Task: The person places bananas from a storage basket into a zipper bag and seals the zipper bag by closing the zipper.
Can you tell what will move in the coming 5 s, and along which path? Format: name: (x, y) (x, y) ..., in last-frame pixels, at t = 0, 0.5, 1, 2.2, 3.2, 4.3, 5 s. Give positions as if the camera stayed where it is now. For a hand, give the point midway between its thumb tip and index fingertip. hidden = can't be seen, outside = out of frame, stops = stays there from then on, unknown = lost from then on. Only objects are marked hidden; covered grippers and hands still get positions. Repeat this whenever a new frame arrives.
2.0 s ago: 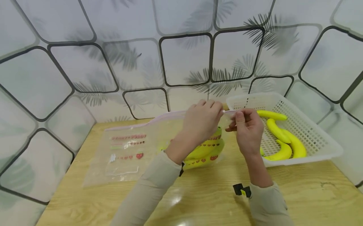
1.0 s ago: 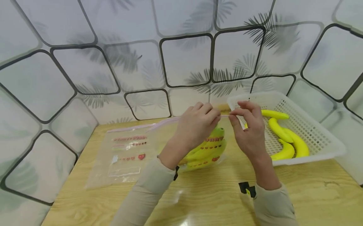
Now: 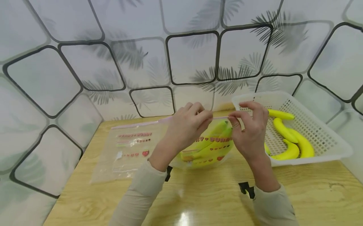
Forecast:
zipper bag filled with bananas: (201, 143) (200, 142) (198, 142) (200, 138) (200, 130) (195, 129) (194, 132)
left hand: (212, 118) (205, 118) (190, 119) (173, 130) (182, 136) (172, 127) (179, 137)
right hand: (229, 116) (223, 119) (221, 118) (227, 122) (222, 119) (221, 122) (208, 132)

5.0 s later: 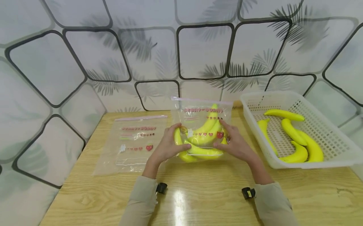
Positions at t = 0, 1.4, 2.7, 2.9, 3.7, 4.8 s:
left hand: (186, 134) (187, 137) (181, 133) (174, 134) (138, 148) (129, 156)
right hand: (216, 131) (215, 136) (212, 133) (212, 133) (155, 161) (150, 159)

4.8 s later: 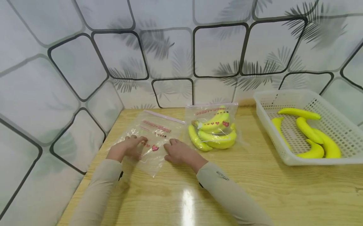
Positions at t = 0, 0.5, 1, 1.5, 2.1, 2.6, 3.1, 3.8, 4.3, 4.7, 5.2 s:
empty clear zipper bag: (147, 141) (149, 140) (149, 133) (144, 134) (145, 134) (144, 133) (143, 134) (143, 133) (143, 132) (148, 134) (161, 135)
left hand: (145, 149) (144, 152) (140, 149) (132, 145) (131, 146) (133, 146) (147, 141) (172, 136) (167, 134) (171, 136) (182, 140)
right hand: (165, 152) (169, 146) (162, 151) (158, 160) (158, 163) (158, 161) (175, 142) (198, 128) (198, 127) (188, 129) (186, 131)

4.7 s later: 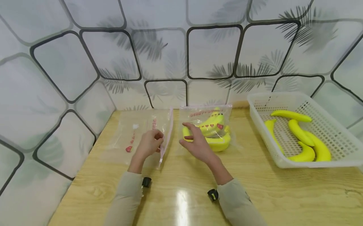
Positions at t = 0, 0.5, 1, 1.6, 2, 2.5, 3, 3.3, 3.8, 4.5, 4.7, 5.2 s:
empty clear zipper bag: (141, 137) (154, 138) (159, 137) (162, 138) (160, 141) (162, 141) (163, 137) (164, 131) (162, 127) (177, 131) (179, 131) (176, 131)
left hand: (164, 138) (175, 143) (177, 142) (182, 138) (183, 135) (179, 133) (177, 128) (166, 121) (157, 115) (172, 120) stops
right hand: (182, 132) (180, 134) (185, 133) (190, 130) (189, 133) (194, 132) (195, 130) (193, 131) (190, 130) (203, 126) stops

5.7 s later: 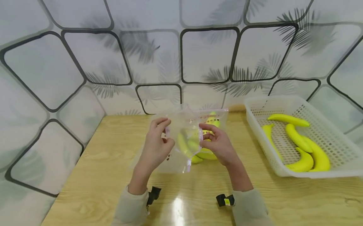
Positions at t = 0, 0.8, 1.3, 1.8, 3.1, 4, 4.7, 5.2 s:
empty clear zipper bag: (171, 141) (167, 143) (171, 143) (170, 145) (167, 146) (166, 146) (164, 145) (163, 145)
yellow banana: (297, 138) (297, 138) (297, 138) (297, 138) (297, 138) (297, 138) (293, 135) (289, 142)
left hand: (170, 130) (173, 130) (174, 131) (177, 131) (177, 131) (177, 133) (174, 131) (173, 131)
right hand: (199, 134) (198, 136) (200, 135) (200, 133) (274, 121) (285, 138) (282, 137) (280, 142)

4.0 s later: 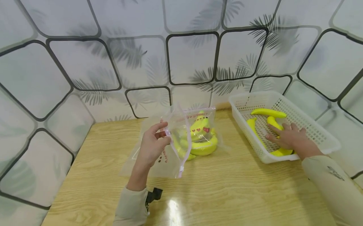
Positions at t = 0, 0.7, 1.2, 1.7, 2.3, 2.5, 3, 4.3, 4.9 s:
yellow banana: (274, 124) (272, 123) (269, 129) (266, 132) (267, 131) (268, 125) (262, 101) (196, 128) (187, 131)
right hand: (267, 130) (265, 129) (263, 134) (261, 136) (263, 134) (263, 125) (270, 103) (197, 132) (191, 134)

